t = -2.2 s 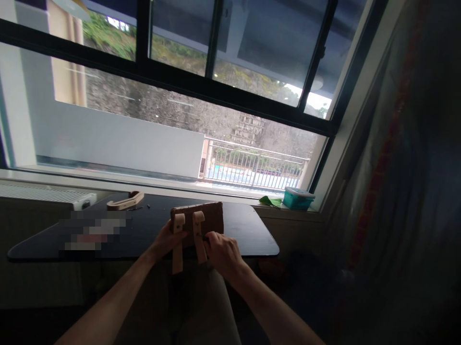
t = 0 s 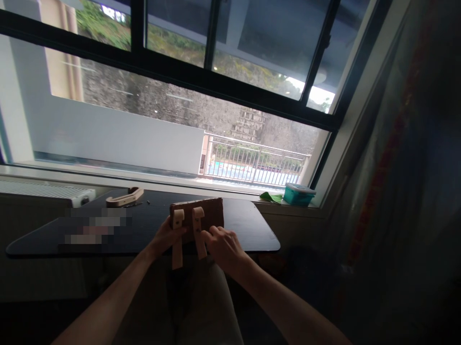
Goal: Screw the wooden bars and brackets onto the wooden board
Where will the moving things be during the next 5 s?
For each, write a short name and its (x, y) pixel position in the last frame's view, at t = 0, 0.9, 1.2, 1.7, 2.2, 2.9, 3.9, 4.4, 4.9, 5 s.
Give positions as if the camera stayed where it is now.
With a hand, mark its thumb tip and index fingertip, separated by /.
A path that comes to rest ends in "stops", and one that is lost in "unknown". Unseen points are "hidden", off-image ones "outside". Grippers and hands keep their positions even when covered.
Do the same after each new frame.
right hand: (209, 239)/(205, 241) (210, 240)/(205, 240) (210, 237)/(209, 232) (211, 238)/(207, 240) (210, 235)/(212, 233) (210, 236)/(211, 235) (214, 234)/(215, 234) (209, 243)/(204, 246) (208, 238)/(208, 234) (209, 237)/(207, 236)

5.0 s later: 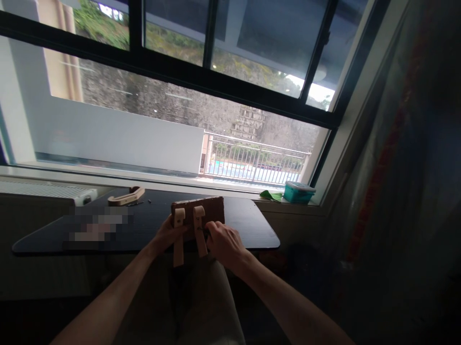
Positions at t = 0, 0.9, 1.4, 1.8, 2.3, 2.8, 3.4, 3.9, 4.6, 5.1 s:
wooden board with curved brackets: (198, 219) (198, 219) (197, 222) (194, 224) (194, 223) (196, 222) (201, 224) (199, 224) (198, 230) (199, 228)
black-handled screwdriver: (207, 231) (202, 215) (200, 208) (190, 208) (192, 206) (221, 231) (210, 234) (200, 237) (202, 216) (196, 217)
left hand: (190, 227)/(184, 218) (189, 227)/(183, 217) (193, 218)/(190, 221) (185, 214)/(183, 216) (205, 227)/(199, 224) (177, 233)/(172, 211) (188, 236)/(187, 222) (184, 236)/(186, 223) (185, 242)/(190, 230) (183, 238)/(187, 230)
right hand: (209, 235)/(207, 233) (207, 235)/(204, 237) (202, 209)/(204, 207) (190, 199)/(192, 199) (190, 201)/(194, 200) (222, 232)/(220, 227) (219, 236)/(219, 228) (212, 239)/(211, 228) (203, 219)/(198, 220) (199, 215)/(193, 216)

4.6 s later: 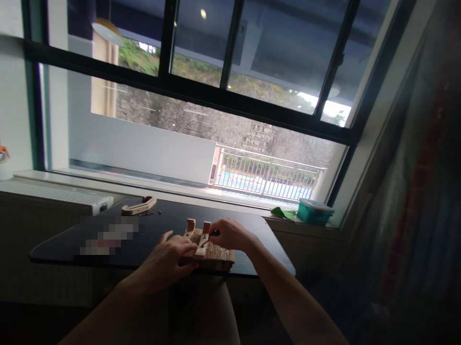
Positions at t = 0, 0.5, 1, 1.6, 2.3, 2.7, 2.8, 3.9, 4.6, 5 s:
wooden board with curved brackets: (207, 250) (208, 248) (207, 249) (207, 249) (207, 251) (207, 249) (207, 249) (194, 256) stops
black-handled screwdriver: (212, 235) (207, 235) (204, 237) (206, 236) (202, 235) (201, 235) (203, 236) (219, 225) (206, 228) (207, 227)
left hand: (194, 263)/(200, 249) (191, 258)/(196, 248) (190, 255)/(193, 235) (200, 263)/(202, 254) (197, 262)/(202, 254) (196, 262)/(202, 252) (197, 261)/(202, 253) (181, 238)/(186, 238) (201, 243)/(206, 244) (200, 240)/(205, 243)
right hand: (214, 238)/(208, 238) (210, 233)/(203, 233) (204, 234)/(203, 231) (206, 232)/(207, 230) (197, 228)/(199, 225) (197, 233)/(200, 231) (200, 231)/(200, 231) (220, 217)/(221, 222) (205, 222)/(206, 222) (205, 225)/(205, 225)

